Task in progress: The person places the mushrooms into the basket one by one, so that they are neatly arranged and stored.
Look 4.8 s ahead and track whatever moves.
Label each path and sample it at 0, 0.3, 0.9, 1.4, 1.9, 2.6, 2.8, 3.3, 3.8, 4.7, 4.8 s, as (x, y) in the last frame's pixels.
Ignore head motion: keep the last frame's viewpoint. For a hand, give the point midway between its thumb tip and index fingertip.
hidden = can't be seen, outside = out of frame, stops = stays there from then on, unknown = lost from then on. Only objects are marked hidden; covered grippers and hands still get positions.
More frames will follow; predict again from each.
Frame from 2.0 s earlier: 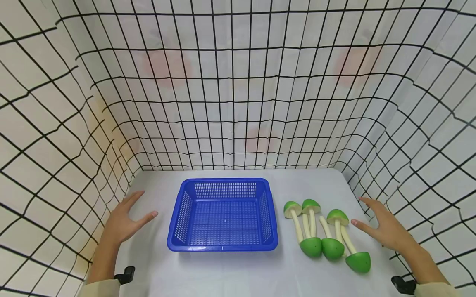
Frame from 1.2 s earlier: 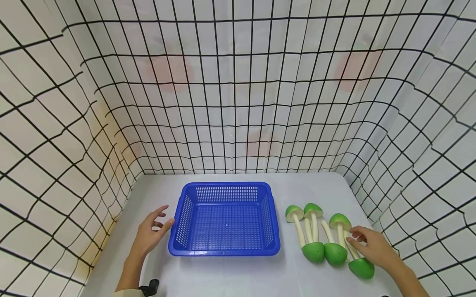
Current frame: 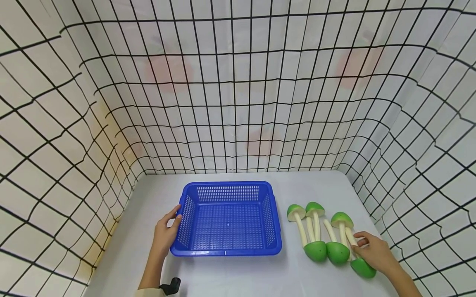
green-capped toy mushroom: (358, 257) (359, 250) (357, 246) (351, 235) (324, 222) (294, 213) (286, 212) (270, 210) (254, 214) (225, 220) (221, 221)
right hand: (355, 240) (356, 236) (352, 231) (346, 220) (322, 207) (294, 199) (286, 199) (270, 196) (254, 200) (228, 208) (225, 208)

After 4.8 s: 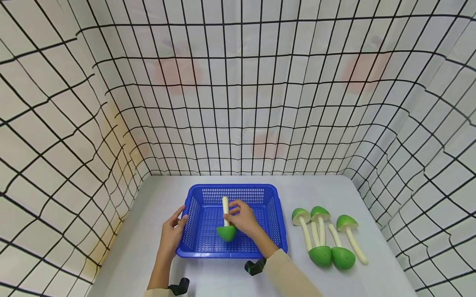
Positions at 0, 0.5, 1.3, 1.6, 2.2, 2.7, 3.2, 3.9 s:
green-capped toy mushroom: (226, 223) (216, 224) (204, 228) stops
right hand: (230, 210) (221, 214) (210, 219) (209, 219) (211, 217) (216, 215) (225, 213) (242, 211)

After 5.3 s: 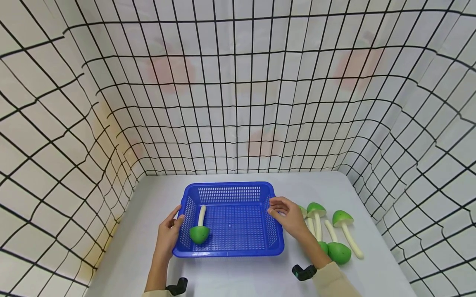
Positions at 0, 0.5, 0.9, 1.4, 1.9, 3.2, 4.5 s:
right hand: (273, 204) (299, 203) (319, 205) (336, 210) (352, 217) (347, 231) (346, 225)

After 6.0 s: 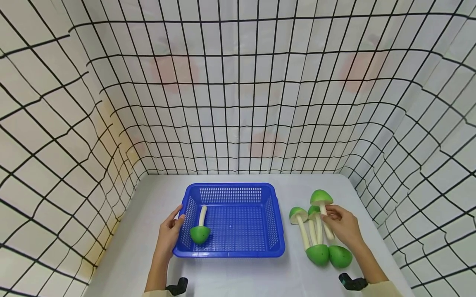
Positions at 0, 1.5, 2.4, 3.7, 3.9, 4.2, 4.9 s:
green-capped toy mushroom: (324, 211) (286, 199) (270, 199) (247, 203) (242, 205) (236, 207) (223, 213)
right hand: (325, 210) (288, 200) (271, 200) (249, 204) (245, 206) (238, 208) (226, 213)

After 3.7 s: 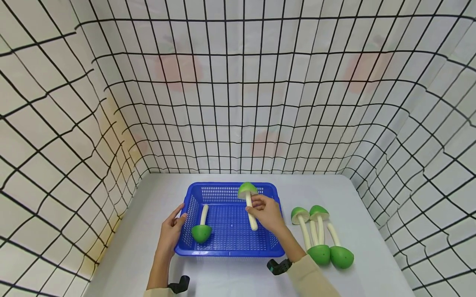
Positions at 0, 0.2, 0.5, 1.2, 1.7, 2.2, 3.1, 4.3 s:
green-capped toy mushroom: (249, 203) (245, 205) (238, 207) (225, 212) (219, 216) (214, 218) stops
right hand: (251, 204) (247, 205) (241, 207) (228, 212) (221, 216) (216, 218) (217, 221) (228, 217)

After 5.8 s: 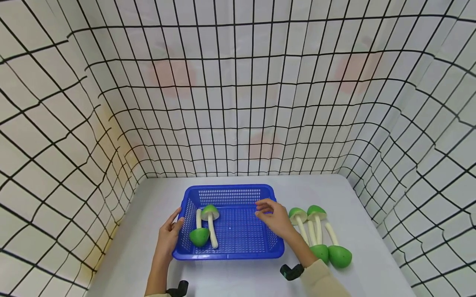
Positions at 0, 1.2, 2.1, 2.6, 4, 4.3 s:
right hand: (258, 208) (306, 202) (331, 209) (337, 219) (334, 232) (335, 230)

